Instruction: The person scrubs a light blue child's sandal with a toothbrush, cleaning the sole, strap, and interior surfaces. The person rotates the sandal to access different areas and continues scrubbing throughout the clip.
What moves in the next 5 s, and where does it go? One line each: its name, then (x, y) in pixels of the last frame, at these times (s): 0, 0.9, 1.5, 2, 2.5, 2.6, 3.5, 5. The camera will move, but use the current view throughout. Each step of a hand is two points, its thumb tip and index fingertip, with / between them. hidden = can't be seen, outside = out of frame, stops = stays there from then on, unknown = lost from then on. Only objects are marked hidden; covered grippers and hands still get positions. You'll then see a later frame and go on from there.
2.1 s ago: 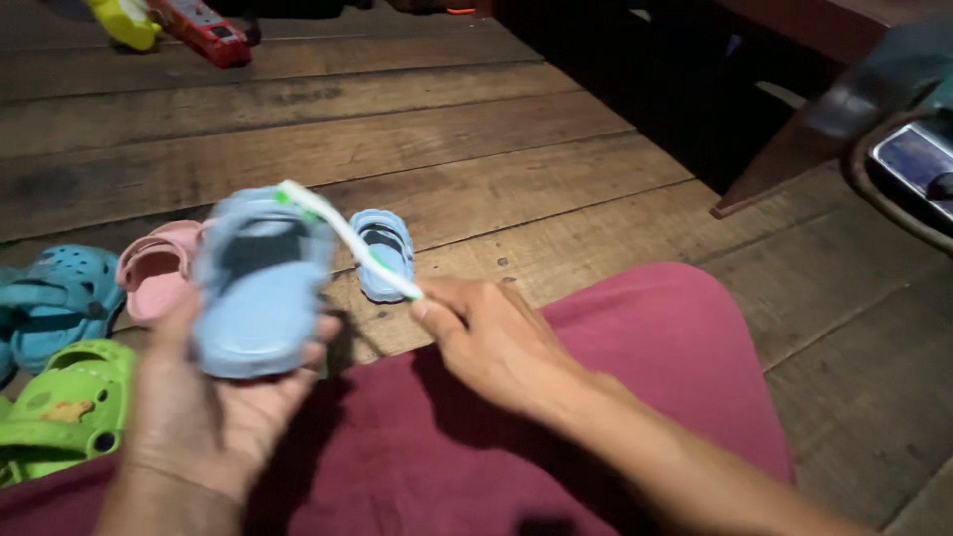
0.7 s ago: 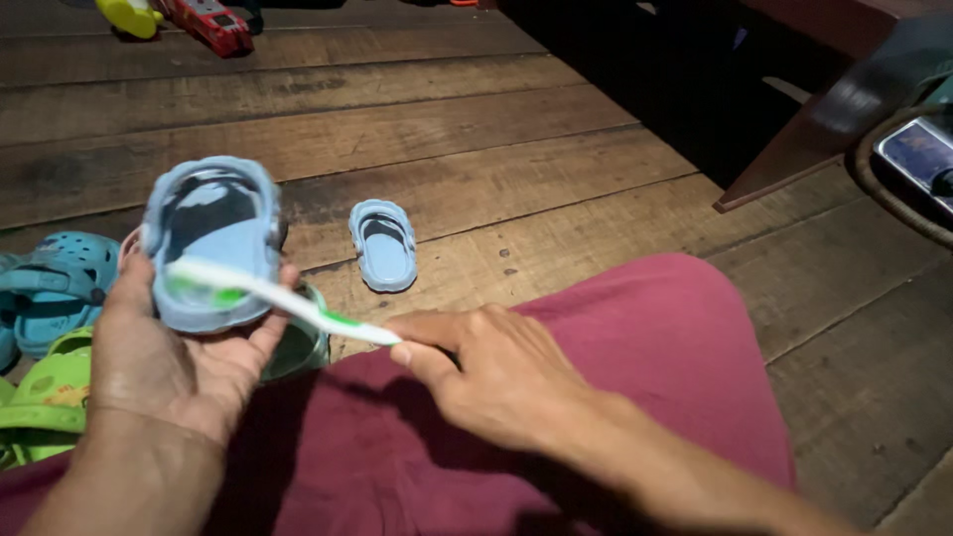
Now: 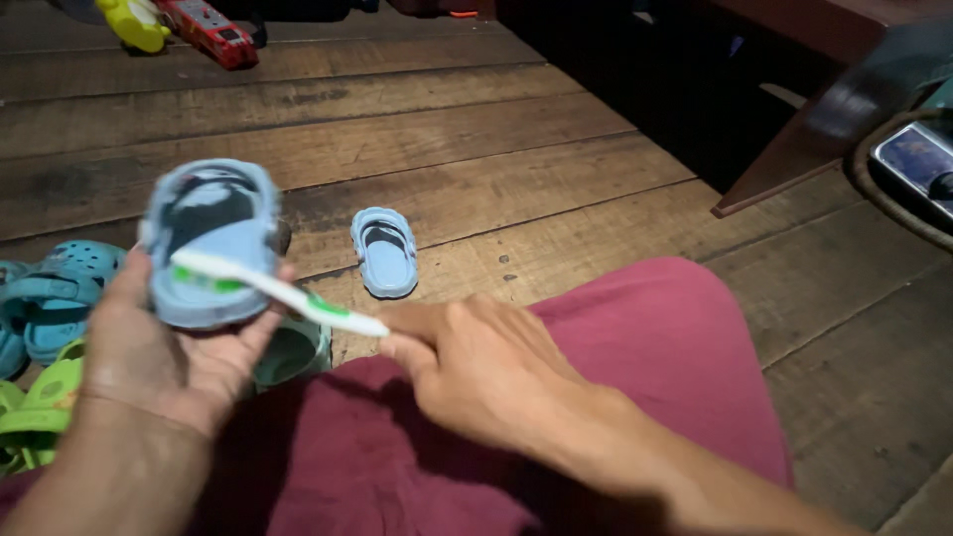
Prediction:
light blue child's sandal: (211, 241) (172, 244) (233, 238) (249, 243) (246, 238) (248, 237) (264, 247) (276, 242)
white and green toothbrush: (286, 293) (270, 306) (332, 225) (327, 243) (388, 214) (389, 219) (309, 283) (392, 205)
left hand: (136, 256)/(213, 232) (114, 259)/(187, 232) (279, 281)/(101, 196) (294, 296)/(135, 183) (295, 291)/(140, 185) (293, 290)/(134, 183) (305, 306)/(155, 204) (248, 254)/(245, 235)
right hand: (390, 338)/(378, 326) (368, 364)/(363, 369) (423, 291)/(411, 274) (431, 275)/(424, 267) (450, 265)/(447, 265) (452, 276)/(451, 275) (429, 305)/(414, 287) (468, 245)/(465, 239)

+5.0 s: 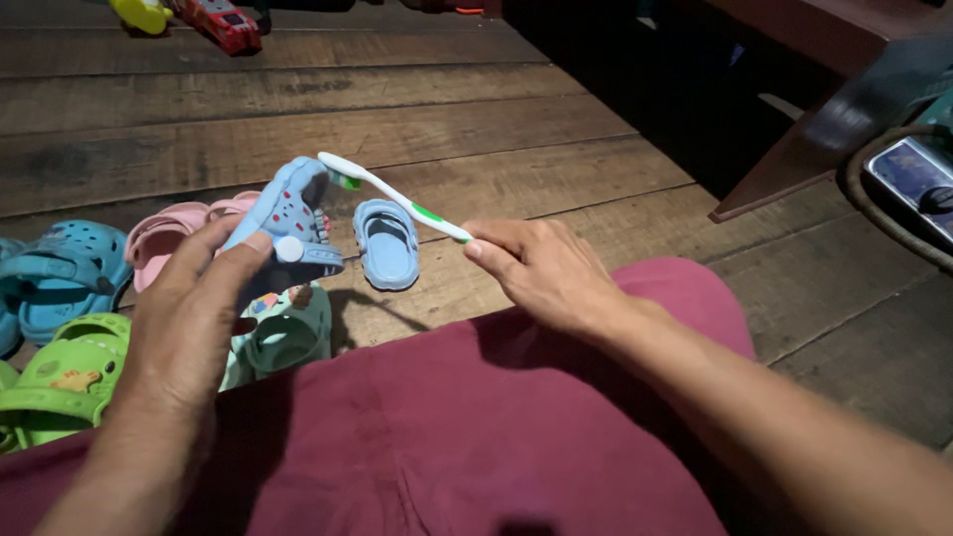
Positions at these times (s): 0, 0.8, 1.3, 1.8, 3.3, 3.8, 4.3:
light blue child's sandal: (283, 231) (285, 238) (219, 241) (230, 214) (249, 239) (257, 225) (263, 233)
white and green toothbrush: (399, 198) (355, 203) (350, 289) (311, 265) (346, 185) (310, 277) (404, 206)
left hand: (256, 241)/(250, 223) (262, 245)/(250, 228) (157, 234)/(195, 216) (163, 222)/(216, 209) (267, 257)/(124, 203) (305, 298)/(139, 171) (304, 291)/(141, 167)
right hand: (474, 240)/(470, 235) (465, 256)/(452, 241) (438, 314)/(433, 323) (401, 322)/(390, 329) (438, 255)/(430, 245) (446, 302)/(435, 297) (463, 262)/(468, 285)

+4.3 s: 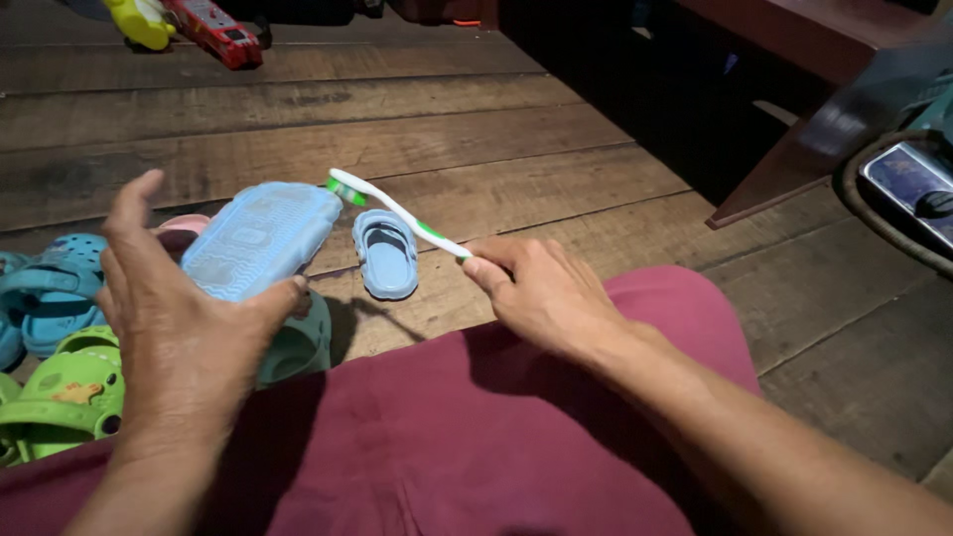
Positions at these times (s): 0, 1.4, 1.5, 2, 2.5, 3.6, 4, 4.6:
light blue child's sandal: (262, 241) (260, 244) (192, 236) (198, 246) (300, 256) (273, 247) (276, 248) (234, 297)
white and green toothbrush: (402, 213) (333, 268) (291, 295) (340, 228) (386, 211) (320, 268) (308, 288) (422, 294)
left hand: (303, 298)/(142, 178) (209, 233)/(237, 231) (157, 229)/(190, 219) (125, 240)/(180, 228) (235, 239)/(302, 238) (314, 290)/(176, 193) (313, 292)/(172, 199) (211, 284)/(208, 293)
right hand: (461, 269)/(466, 291) (405, 319)/(406, 339) (396, 346)/(408, 372) (444, 296)/(425, 306) (455, 267)/(453, 280) (419, 297)/(406, 289) (421, 312)/(404, 298) (478, 305)/(474, 300)

